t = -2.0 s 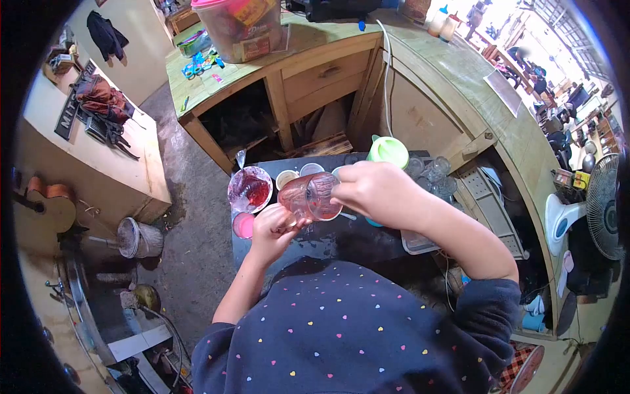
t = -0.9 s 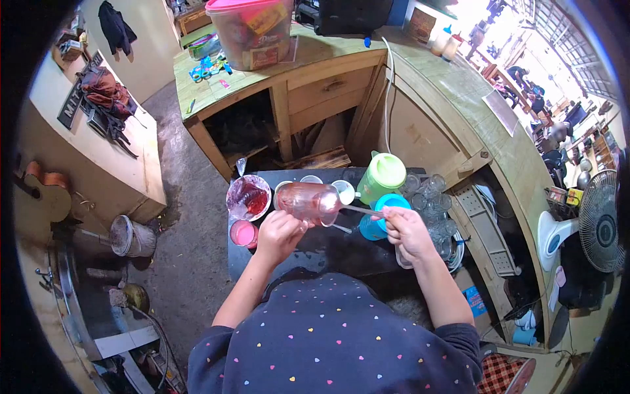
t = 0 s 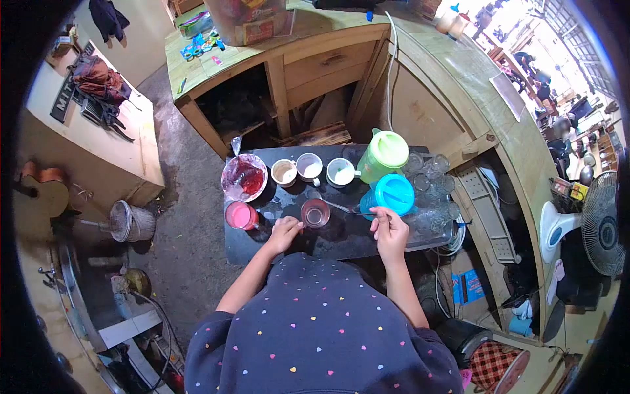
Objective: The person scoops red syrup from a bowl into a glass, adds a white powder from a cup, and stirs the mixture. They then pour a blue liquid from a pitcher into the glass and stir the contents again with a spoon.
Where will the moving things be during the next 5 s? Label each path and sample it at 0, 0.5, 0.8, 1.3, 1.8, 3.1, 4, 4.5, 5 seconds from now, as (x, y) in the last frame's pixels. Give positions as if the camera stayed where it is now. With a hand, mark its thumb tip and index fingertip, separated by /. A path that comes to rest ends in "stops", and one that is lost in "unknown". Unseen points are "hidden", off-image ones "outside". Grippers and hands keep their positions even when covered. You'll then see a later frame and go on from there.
long metal spoon: (362, 214) (362, 206) (362, 212) (361, 202) (370, 211) (365, 181) (369, 193) (359, 190) (359, 191)
beige cup of white powder: (285, 173) (285, 173) (285, 173) (285, 173) (292, 173) (347, 166) (374, 169) (358, 178) (350, 182)
left hand: (300, 226)/(299, 230) (295, 218)/(294, 216) (293, 217)/(291, 213) (292, 220)/(285, 212) (289, 194)/(278, 160) (338, 186)/(332, 147) (352, 192)/(358, 153) (340, 201)/(338, 156) (336, 204)/(332, 159)
right hand: (377, 212)/(371, 213) (385, 212)/(375, 209) (383, 220)/(373, 214) (381, 209)/(373, 204) (392, 216)/(382, 213) (377, 212)/(375, 200) (386, 195)/(373, 196) (394, 193)/(378, 194) (392, 192)/(377, 194)

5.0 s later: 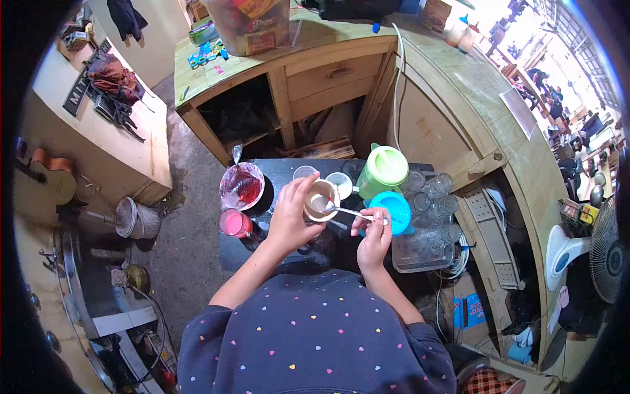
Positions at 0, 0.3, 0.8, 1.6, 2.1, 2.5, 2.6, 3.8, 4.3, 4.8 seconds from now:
long metal spoon: (345, 210) (345, 211) (341, 210) (332, 220) (327, 223) (321, 223) (321, 223) (318, 224) (316, 229) (312, 223)
beige cup of white powder: (320, 201) (319, 202) (312, 204) (265, 200) (267, 200) (265, 202) (265, 202) hidden hidden (267, 204)
left hand: (321, 222)/(317, 175) (319, 223)/(315, 177) (316, 224)/(307, 179) (275, 213)/(255, 182) (278, 210)/(256, 182) (276, 214)/(256, 185) (276, 215)/(256, 185) unknown
right hand: (380, 212)/(365, 214) (381, 212)/(365, 215) (381, 212)/(366, 215) (362, 218)/(350, 221) (347, 219)/(339, 224) (338, 218)/(332, 223) (337, 217)/(331, 222) (333, 218)/(328, 223) (326, 225)/(325, 226) (313, 225)/(316, 224)

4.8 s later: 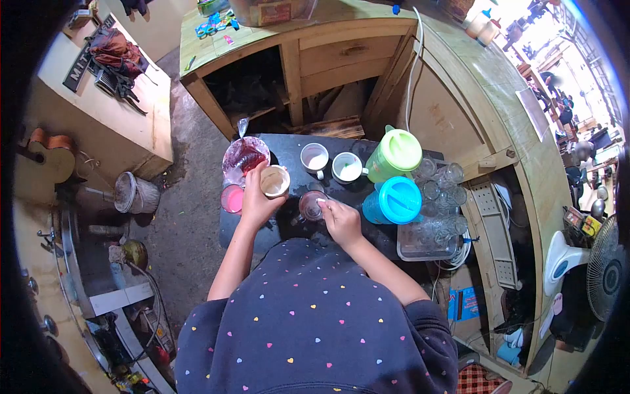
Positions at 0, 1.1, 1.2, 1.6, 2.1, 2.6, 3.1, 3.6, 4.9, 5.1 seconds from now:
beige cup of white powder: (274, 181) (289, 154) (290, 152) (290, 156) stops
blue lidded pitcher: (394, 202) (394, 202) (394, 202) (393, 202) (393, 201) (389, 207) (365, 211) (358, 212) stops
left hand: (283, 196)/(266, 163) (296, 168)/(282, 138) (295, 166)/(282, 138) (295, 172)/(282, 141) (289, 196)/(278, 178) (311, 219)/(299, 201) (310, 228)/(297, 200) (308, 228)/(296, 199) (305, 224)/(298, 200) (305, 224)/(298, 200)
right hand: (321, 206)/(324, 205) (357, 223)/(356, 223) (380, 239)/(376, 243) (411, 228)/(408, 214) (424, 203)/(411, 188) (423, 211)/(411, 196) (391, 210)/(385, 196) (378, 209)/(378, 196) (373, 204)/(376, 195) (372, 202)/(376, 193)

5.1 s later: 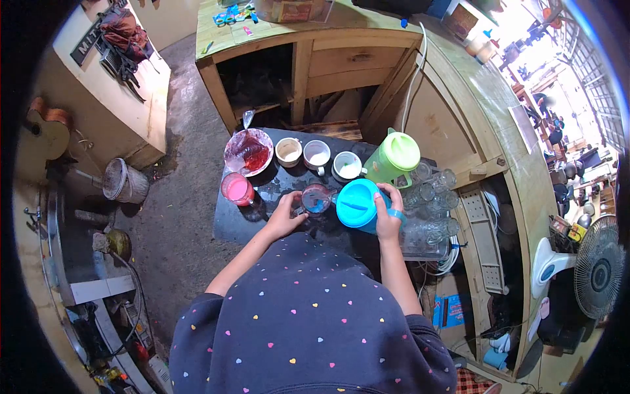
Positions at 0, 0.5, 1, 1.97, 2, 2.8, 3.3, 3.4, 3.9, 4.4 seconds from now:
blue lidded pitcher: (361, 206) (362, 203) (363, 202) (361, 201) (361, 201) (357, 201) (385, 204) stops
left hand: (306, 216)/(299, 193) (305, 216)/(300, 193) (304, 215)/(299, 193) (304, 215)/(300, 193) (304, 214)/(300, 193) (304, 214)/(300, 194) (301, 212)/(300, 190) (301, 208)/(302, 185) (321, 196)/(320, 190) (317, 195)/(319, 191)
right hand: (375, 195)/(379, 187) (374, 192)/(378, 184) (373, 189)/(378, 183) (367, 188)/(372, 180) (367, 188)/(372, 180) (368, 188)/(370, 182) (415, 202)/(405, 191) (421, 204)/(409, 193) (387, 227)/(374, 225) (290, 228)/(287, 216)

